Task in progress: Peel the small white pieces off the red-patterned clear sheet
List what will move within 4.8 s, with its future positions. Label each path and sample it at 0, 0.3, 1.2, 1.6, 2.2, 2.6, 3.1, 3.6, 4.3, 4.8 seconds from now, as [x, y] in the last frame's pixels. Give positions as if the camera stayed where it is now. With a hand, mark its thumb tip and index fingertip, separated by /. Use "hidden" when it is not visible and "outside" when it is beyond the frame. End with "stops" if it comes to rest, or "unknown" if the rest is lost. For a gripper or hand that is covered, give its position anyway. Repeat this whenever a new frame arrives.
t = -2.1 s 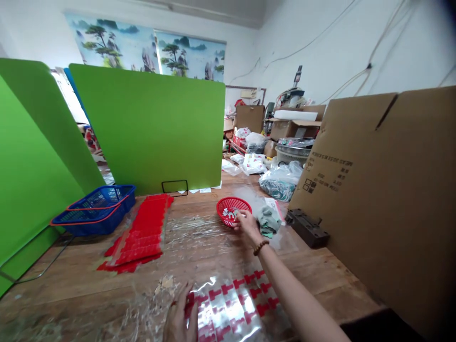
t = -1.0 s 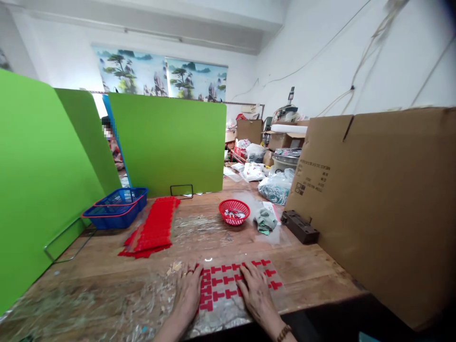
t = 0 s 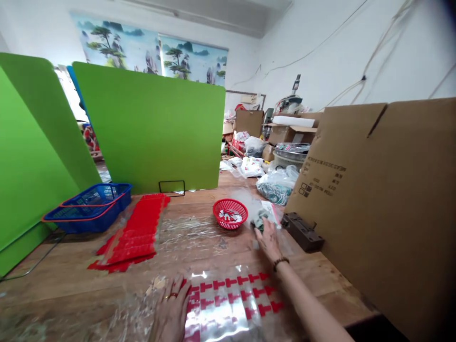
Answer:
clear sheet with red stickers: [232, 302] [231, 301] [226, 310] [223, 311] [225, 309] [231, 303] stops
left hand: [182, 296]/[189, 283] [183, 299]/[190, 284] [178, 304]/[183, 288] [161, 316]/[170, 299] [168, 299]/[185, 287] [173, 290]/[204, 280] [179, 304]/[217, 296] [188, 312]/[234, 317] [197, 264]/[225, 261] [260, 268]/[260, 257]
right hand: [258, 228]/[260, 218] [256, 223]/[257, 219] [253, 314]/[248, 291] [256, 314]/[251, 290] [264, 306]/[262, 287] [232, 329]/[229, 327] outside [230, 339]/[214, 331] outside outside

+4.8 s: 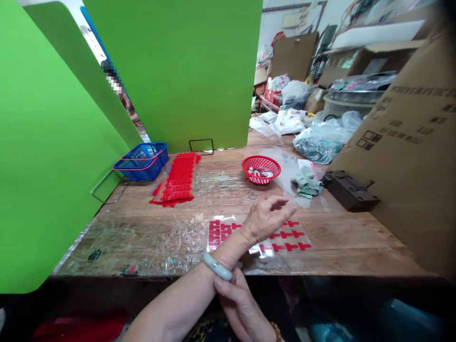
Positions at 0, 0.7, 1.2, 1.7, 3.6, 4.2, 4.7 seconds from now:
left hand: [293, 210]/[293, 203] [269, 200]/[273, 203] [270, 199]/[274, 200] [274, 207]/[280, 207] [349, 265]/[360, 278] [341, 270]/[325, 264] [353, 272]/[332, 264]
right hand: [223, 275]/[217, 252] [221, 284]/[214, 252] [221, 283]/[215, 251] [219, 287]/[218, 271] outside outside outside

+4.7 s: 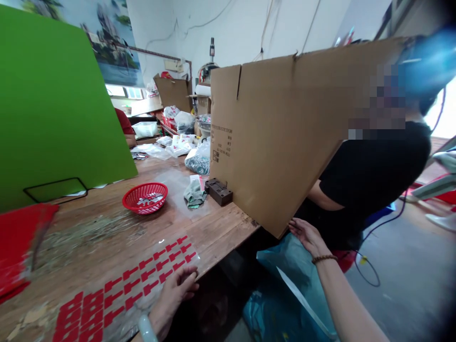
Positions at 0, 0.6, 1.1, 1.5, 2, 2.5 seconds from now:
left hand: [200, 270]/[198, 269] [179, 263]/[183, 268] [120, 258]/[152, 245] [106, 265]/[138, 247] [112, 264]/[147, 248] [117, 263]/[148, 247]
right hand: [293, 222]/[295, 219] [222, 273]/[223, 270] [161, 277]/[159, 264] [139, 286]/[143, 282] [142, 276]/[149, 262] [142, 275]/[145, 266]

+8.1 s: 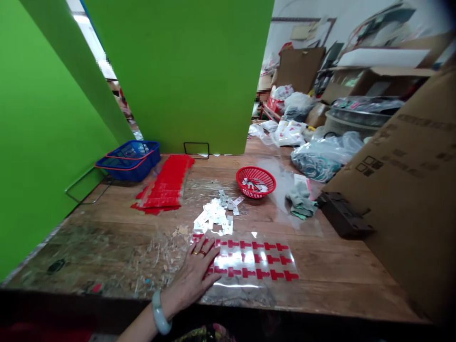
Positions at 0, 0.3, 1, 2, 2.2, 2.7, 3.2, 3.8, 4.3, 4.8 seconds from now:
clear sheet with red stickers: [246, 260] [246, 260] [232, 258] [229, 254] [229, 254] [229, 254] [233, 253] [239, 255] stops
small white notched piece: hidden hidden hidden [202, 249] [195, 257] [196, 245] [203, 242] stops
left hand: [217, 273]/[221, 248] [218, 274]/[222, 248] [205, 271]/[210, 250] [197, 257]/[200, 241] [199, 258]/[200, 261] [194, 239]/[196, 244] [200, 238]/[201, 240] [204, 239]/[203, 238] stops

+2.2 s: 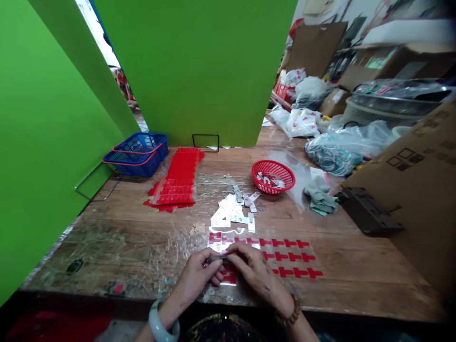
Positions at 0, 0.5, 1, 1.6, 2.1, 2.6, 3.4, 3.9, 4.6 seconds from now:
small white notched piece: [219, 257] [218, 245] [225, 241] [226, 240] [226, 241] [226, 240] [226, 240] [238, 260] [234, 256]
red T-shaped sticker: hidden hidden hidden hidden hidden hidden [246, 243] [246, 229] [255, 251]
left hand: [224, 260]/[224, 262] [216, 239]/[217, 243] [222, 238]/[222, 239] [226, 238]/[223, 236] [225, 238]/[223, 236] [225, 237]/[224, 236] [225, 238]/[224, 236] [234, 258]/[234, 253] [231, 255]/[228, 250]
right hand: [233, 254]/[227, 255] [250, 252]/[246, 254] [250, 249]/[244, 250] [244, 248]/[240, 250] [243, 250]/[239, 252] [243, 248]/[239, 249] [249, 254]/[247, 257] [245, 266]/[253, 237] [264, 258]/[265, 254]

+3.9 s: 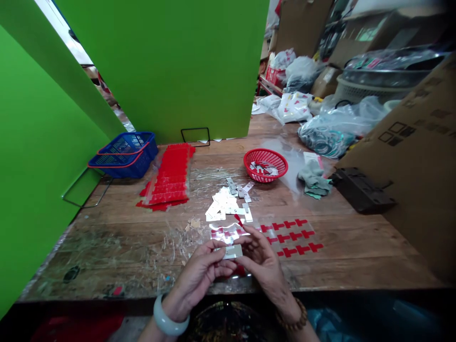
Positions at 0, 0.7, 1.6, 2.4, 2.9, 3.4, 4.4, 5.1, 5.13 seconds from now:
small white notched piece: [232, 252] [228, 249] [229, 256] [230, 256] [225, 254] [225, 254] [223, 254] stops
red T-shaped sticker: [239, 220] [248, 241] [235, 257] [235, 256] [232, 253] [233, 254] [231, 254] [227, 256] [227, 256]
right hand: [239, 257]/[246, 227] [257, 247]/[258, 243] [245, 258]/[246, 261] [245, 258]/[245, 262] [240, 257]/[240, 261] [242, 252]/[241, 256] [241, 252]/[237, 255] [228, 255]/[232, 255] [229, 254]/[232, 255]

